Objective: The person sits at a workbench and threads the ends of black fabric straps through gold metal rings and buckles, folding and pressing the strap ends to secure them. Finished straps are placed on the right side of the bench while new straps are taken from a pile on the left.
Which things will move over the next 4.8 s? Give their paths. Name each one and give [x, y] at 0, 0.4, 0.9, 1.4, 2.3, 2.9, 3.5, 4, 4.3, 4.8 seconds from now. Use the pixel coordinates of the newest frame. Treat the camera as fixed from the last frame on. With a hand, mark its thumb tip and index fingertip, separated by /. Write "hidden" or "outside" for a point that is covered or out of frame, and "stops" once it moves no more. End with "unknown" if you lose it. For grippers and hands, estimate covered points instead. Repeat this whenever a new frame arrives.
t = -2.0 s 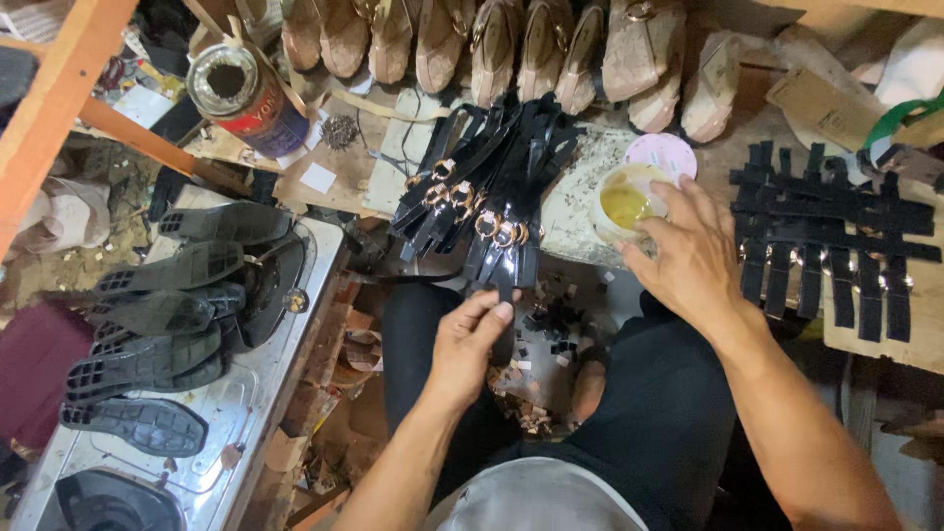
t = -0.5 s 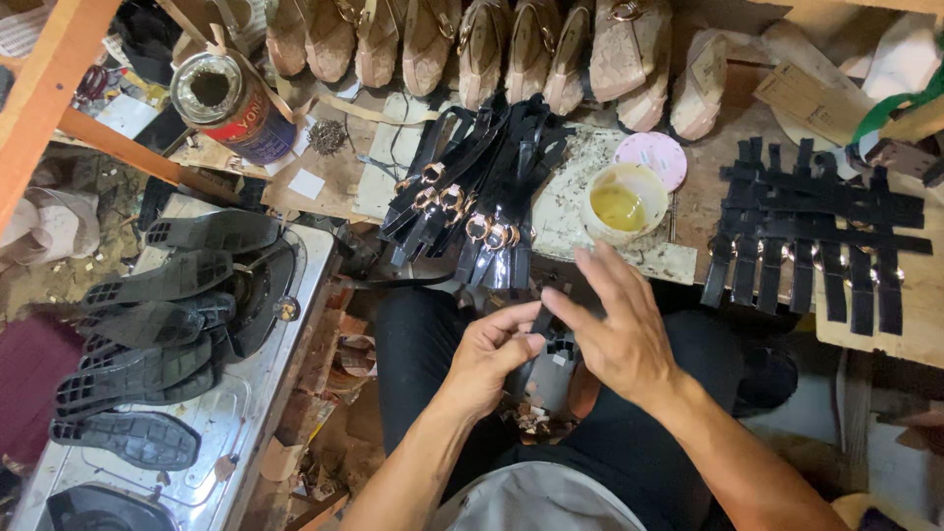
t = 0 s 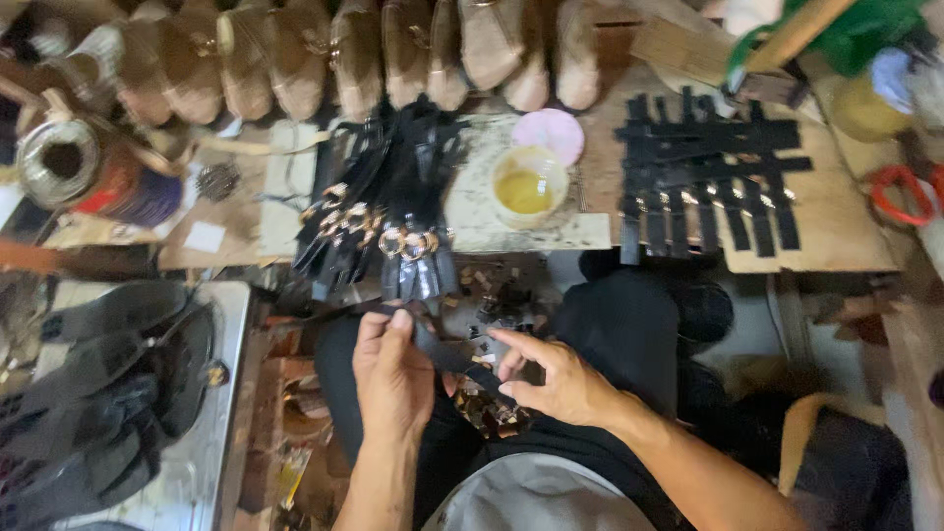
black strap with gold ring: [443, 351] [476, 337] [734, 216] [755, 189] [706, 184] stops
left hand: [403, 317]/[403, 309] [429, 325]/[427, 312] [474, 346]/[462, 314] [479, 348]/[475, 324] [468, 346]/[469, 326] [460, 347]/[462, 328] [459, 349]/[462, 331] [458, 350]/[461, 333] [457, 353]/[461, 336] [456, 358]/[461, 339]
right hand: [507, 395]/[486, 328] [563, 373]/[557, 308] [774, 204]/[818, 153] [792, 191]/[836, 140] [726, 184]/[734, 135] [692, 184]/[683, 133] [692, 162]/[671, 113] [684, 161]/[668, 109] [698, 213]/[678, 163] [716, 216]/[682, 170]

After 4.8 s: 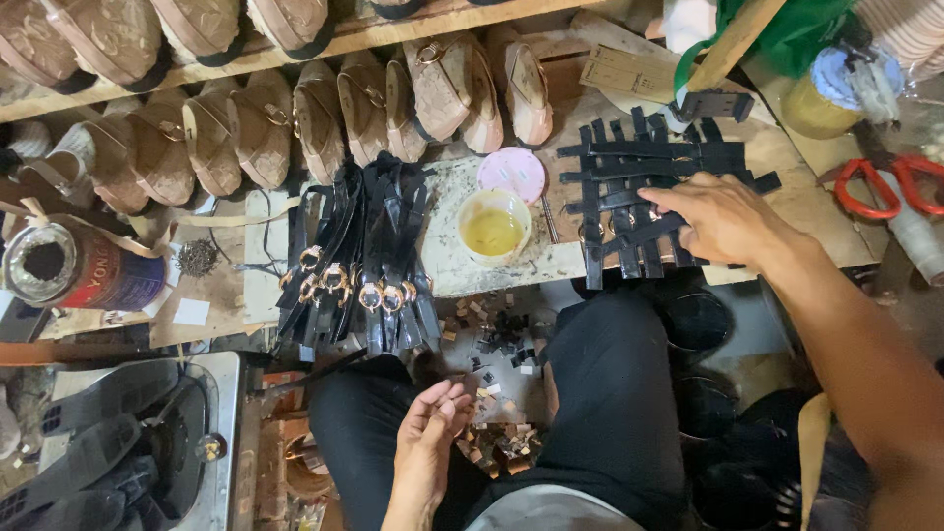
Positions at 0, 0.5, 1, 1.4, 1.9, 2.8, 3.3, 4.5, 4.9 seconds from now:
black strap with gold ring: hidden hidden hidden hidden hidden [297, 252] [417, 416] [370, 390] [375, 390]
left hand: [445, 405]/[449, 384] [452, 403]/[457, 383] [447, 410]/[451, 390] [452, 410]/[456, 389] [451, 406]/[454, 388] [281, 245]/[282, 242] [444, 436]/[443, 420] [406, 383]/[388, 364] [406, 384]/[391, 366]
right hand: [684, 232]/[643, 192] [678, 230]/[642, 187] [664, 231]/[635, 185] [619, 273]/[610, 233] [581, 289]/[580, 250] [551, 396]/[545, 364] [477, 284]/[481, 232] [468, 395]/[433, 388] [474, 382]/[440, 379]

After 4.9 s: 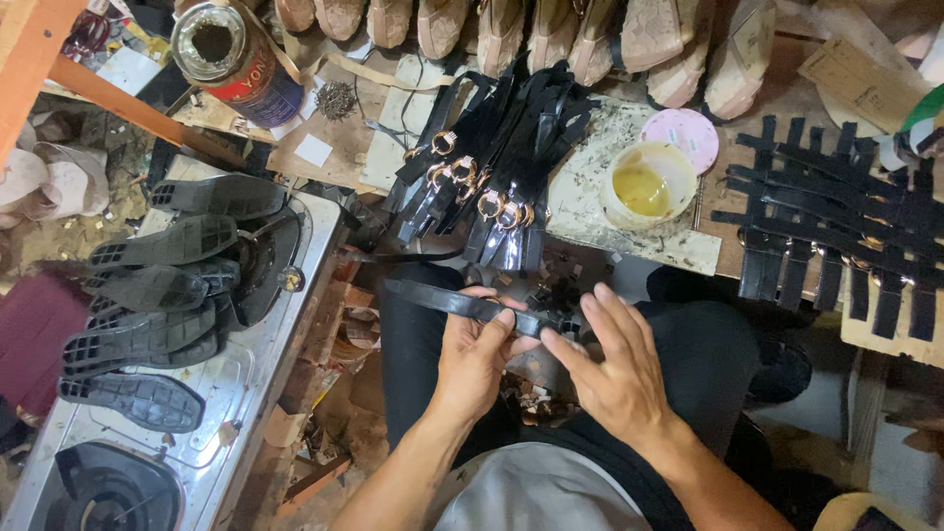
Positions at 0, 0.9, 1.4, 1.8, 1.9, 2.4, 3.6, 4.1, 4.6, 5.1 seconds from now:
black strap with gold ring: [472, 307] [523, 324] [499, 348] [516, 343] [519, 350] [521, 356] [509, 348] [584, 350] [812, 294] [835, 285]
left hand: [505, 315]/[494, 292] [502, 296]/[511, 292] [512, 298]/[521, 279] [530, 309]/[541, 281] [534, 315]/[546, 285] [538, 327]/[550, 287] [483, 301]/[482, 285] [480, 324]/[470, 285] [493, 350]/[488, 317] [494, 352]/[495, 326]
right hand: [576, 342]/[552, 326] [547, 352]/[551, 291] [620, 231]/[645, 213] [558, 315]/[543, 279] [568, 307]/[546, 276] [580, 307]/[546, 284] [542, 407]/[538, 330] [650, 394]/[690, 322] [877, 325]/outside [932, 321]/outside

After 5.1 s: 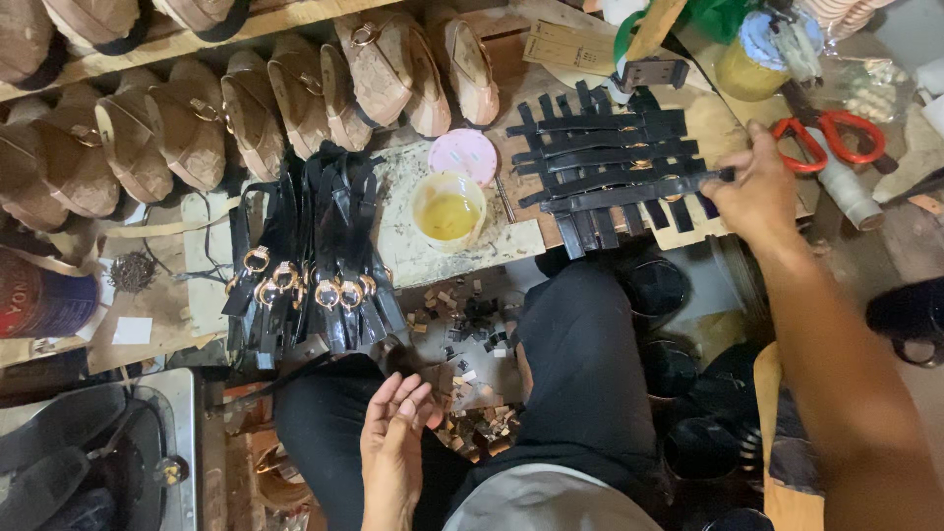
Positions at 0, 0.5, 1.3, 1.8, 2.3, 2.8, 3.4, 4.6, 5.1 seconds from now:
black strap with gold ring: hidden hidden [242, 354] [348, 405] [413, 413] [429, 421] [420, 410] [369, 351] [370, 346]
left hand: [405, 404]/[399, 377] [329, 317]/[322, 303] [199, 356]/[203, 370] [353, 425]/[340, 409] [410, 374]/[409, 349] [428, 387]/[428, 356] [404, 372]/[398, 348] [370, 353]/[370, 345] [367, 348]/[367, 340]
right hand: [710, 183]/[755, 124] [597, 266]/[601, 228] [513, 291]/[507, 261] [430, 258]/[436, 212] [457, 368]/[434, 337] [455, 359]/[414, 359] [448, 363]/[417, 328] [428, 310]/[421, 287] [448, 355]/[412, 354]

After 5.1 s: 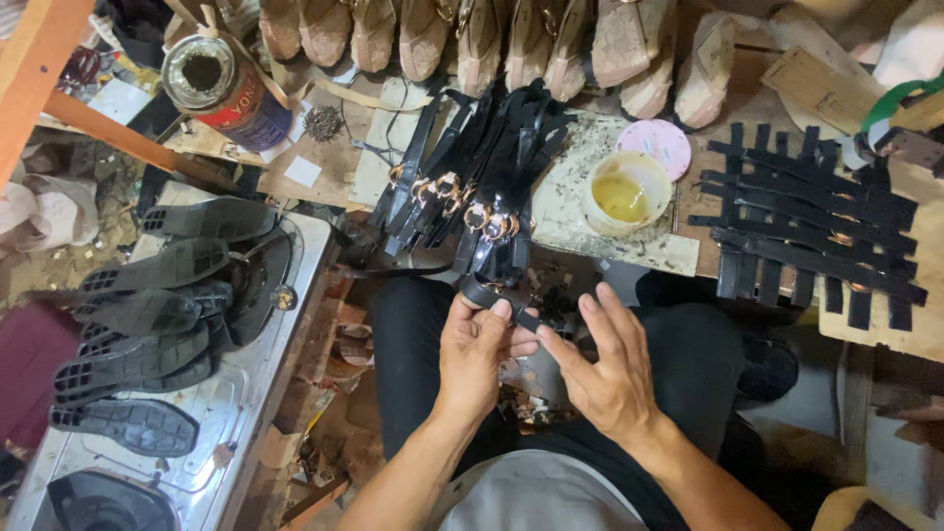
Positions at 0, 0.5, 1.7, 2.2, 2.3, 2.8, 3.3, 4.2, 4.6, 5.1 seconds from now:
black strap with gold ring: [499, 302] [495, 304] [588, 425] [654, 419] [688, 403] [805, 326] [821, 287] stops
black strap with gold ring: hidden hidden hidden hidden hidden hidden hidden [428, 124] [379, 100] [374, 226]
left hand: [501, 304]/[500, 296] [501, 304]/[502, 294] [577, 436]/[584, 419] [617, 455]/[639, 445] [626, 448]/[653, 440] [720, 309]/[731, 285] [725, 331]/[739, 305] [430, 132]/[420, 114] [391, 116]/[389, 102] [338, 190]/[340, 175]
right hand: [568, 347]/[545, 330] [573, 340]/[546, 324] [589, 369]/[609, 326] [680, 383]/[727, 340] [708, 384]/[783, 346] [858, 332]/outside [905, 339]/outside [694, 363]/[711, 336] [662, 347]/[676, 318] [631, 284]/[645, 249]

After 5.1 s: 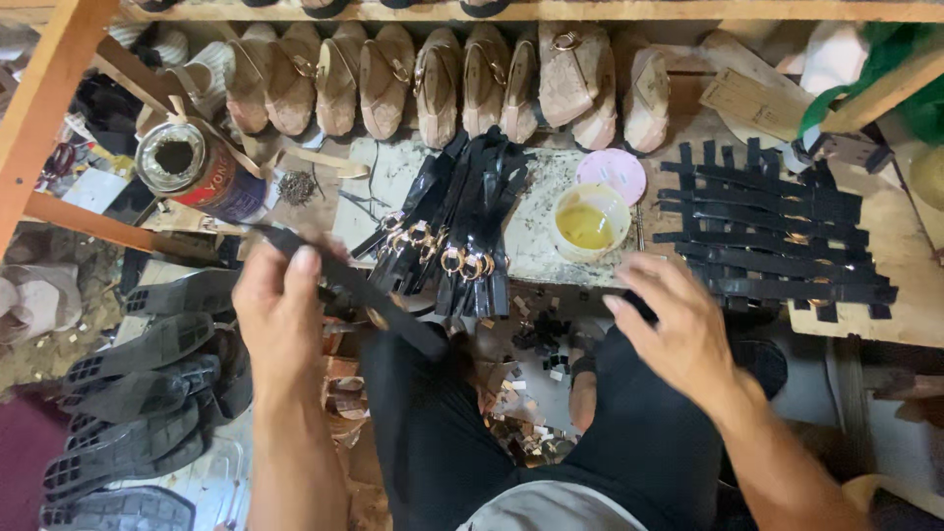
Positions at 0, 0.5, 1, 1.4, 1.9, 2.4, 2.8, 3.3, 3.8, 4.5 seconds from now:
black strap with gold ring: [354, 288] [457, 398] [508, 396] [511, 408] [517, 416] [507, 424] [504, 424] [470, 364] [459, 357] [448, 332]
left hand: [315, 259]/[317, 244] [467, 370]/[478, 359] [517, 383]/[522, 357] [522, 393]/[521, 359] [529, 400]/[532, 367] [521, 401]/[533, 363] [517, 394]/[526, 356] [454, 336]/[465, 312] [511, 400]/[516, 398] [480, 346]/[492, 347]
right hand: [608, 310]/[616, 275] [561, 266]/[576, 234] [536, 383]/[516, 351] [547, 376]/[518, 365] [554, 355]/[526, 348] [550, 361]/[521, 354] [548, 360]/[518, 350] [512, 416]/[515, 342] [529, 335]/[533, 288] [535, 365]/[521, 341]

